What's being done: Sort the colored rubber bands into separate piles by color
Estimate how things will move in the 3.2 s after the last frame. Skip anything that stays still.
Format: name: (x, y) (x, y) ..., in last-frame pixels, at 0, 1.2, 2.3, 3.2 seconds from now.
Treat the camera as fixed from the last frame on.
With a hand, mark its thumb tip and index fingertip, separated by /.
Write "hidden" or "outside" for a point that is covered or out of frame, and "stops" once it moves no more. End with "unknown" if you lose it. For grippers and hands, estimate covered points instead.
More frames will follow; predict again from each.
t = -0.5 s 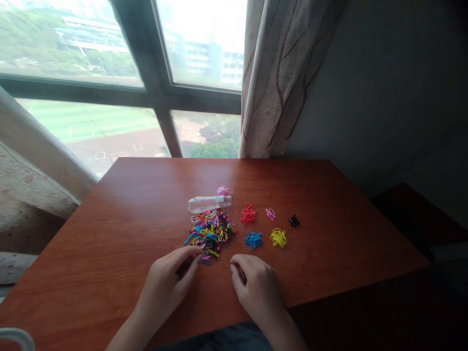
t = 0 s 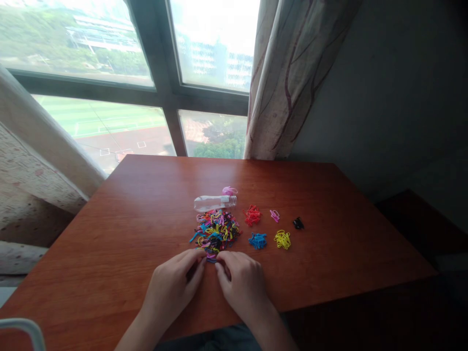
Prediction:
pink rubber band: (211, 256) (212, 258) (211, 258) (270, 213)
left hand: (202, 262)/(207, 258) (204, 259)/(209, 253) (204, 261)/(207, 259) (262, 215)/(263, 218)

